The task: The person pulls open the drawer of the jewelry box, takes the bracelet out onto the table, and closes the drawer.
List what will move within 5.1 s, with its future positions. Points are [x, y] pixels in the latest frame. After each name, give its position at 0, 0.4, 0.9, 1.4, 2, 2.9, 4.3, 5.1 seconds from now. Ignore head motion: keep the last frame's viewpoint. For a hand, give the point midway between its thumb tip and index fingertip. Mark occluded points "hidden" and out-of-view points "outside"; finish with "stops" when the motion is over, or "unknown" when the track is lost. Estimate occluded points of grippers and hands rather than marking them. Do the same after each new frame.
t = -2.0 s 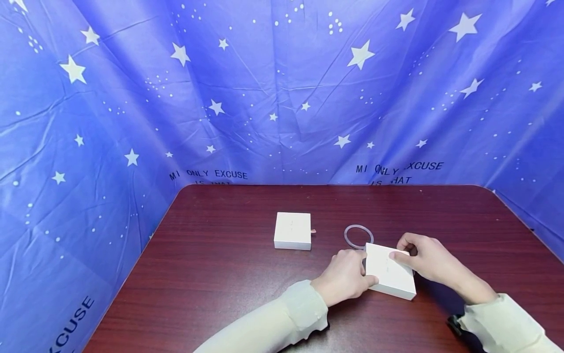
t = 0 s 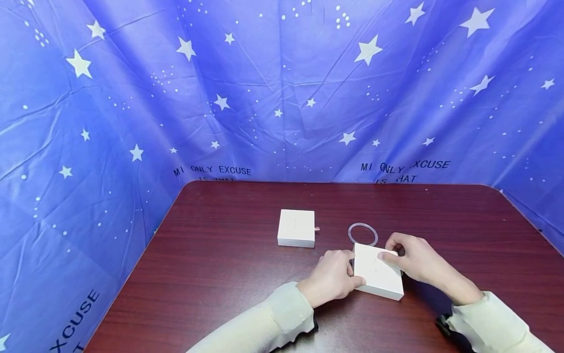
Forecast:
white jewelry box with sliding drawer: [378, 271] [374, 270] [368, 270] [363, 270] [356, 271] [348, 271] [339, 272] [334, 272]
left hand: [368, 279] [365, 280] [358, 279] [354, 279] [347, 278] [340, 279] [330, 279] [326, 280]
right hand: [393, 255] [389, 255] [383, 256] [378, 255] [372, 256] [365, 256] [356, 257] [351, 258]

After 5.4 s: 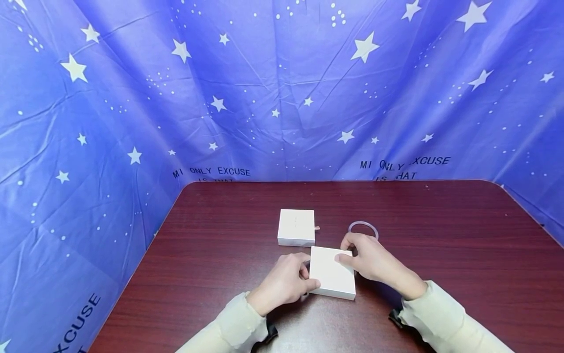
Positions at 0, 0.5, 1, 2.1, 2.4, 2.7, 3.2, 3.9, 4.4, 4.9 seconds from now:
white jewelry box with sliding drawer: [332, 272] [327, 271] [321, 271] [314, 270] [311, 269] [309, 269] [306, 269] [301, 268] stops
left hand: [324, 279] [319, 280] [314, 278] [306, 277] [304, 277] [303, 275] [299, 274] [294, 270] stops
right hand: [350, 257] [344, 255] [339, 255] [333, 254] [331, 254] [329, 252] [325, 251] [321, 248] stops

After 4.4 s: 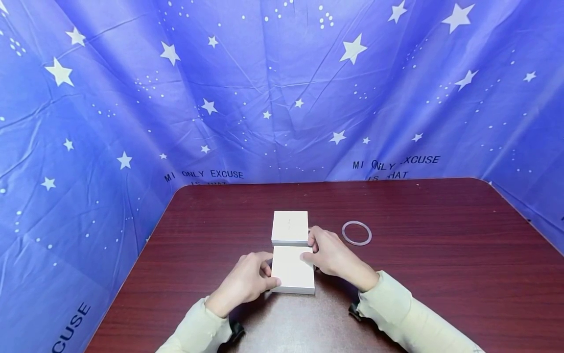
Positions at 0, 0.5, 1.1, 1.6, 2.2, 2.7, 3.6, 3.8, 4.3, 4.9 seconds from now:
right hand: [314, 251] [313, 252] [312, 252] [311, 251] [312, 252] [314, 248] [324, 258] [323, 261] [320, 264] [321, 267]

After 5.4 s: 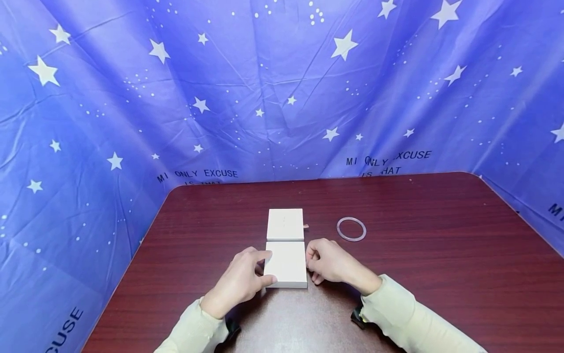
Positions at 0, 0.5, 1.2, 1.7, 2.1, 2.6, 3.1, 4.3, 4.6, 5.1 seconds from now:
right hand: [319, 265] [320, 266] [321, 265] [323, 265] [324, 265] [325, 265] [326, 266] stops

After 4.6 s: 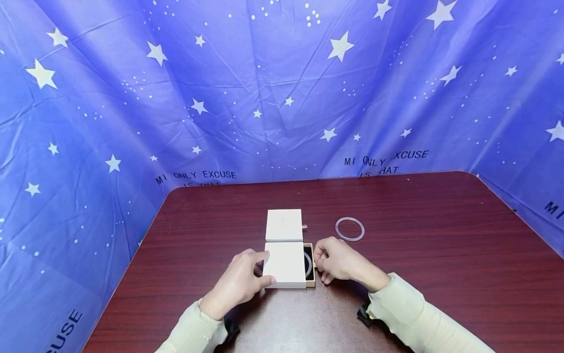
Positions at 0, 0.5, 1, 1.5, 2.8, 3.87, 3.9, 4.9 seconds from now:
right hand: [327, 265] [329, 266] [330, 266] [331, 266] [334, 266] [337, 266] stops

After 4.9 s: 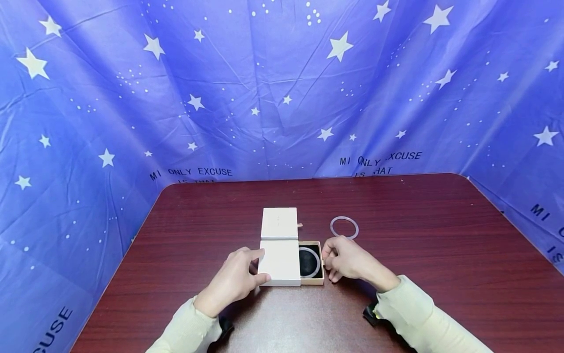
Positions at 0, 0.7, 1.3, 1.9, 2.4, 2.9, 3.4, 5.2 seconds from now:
right hand: [336, 264] [340, 263] [343, 263] [345, 262] [345, 262] [346, 263] [347, 262] [337, 246]

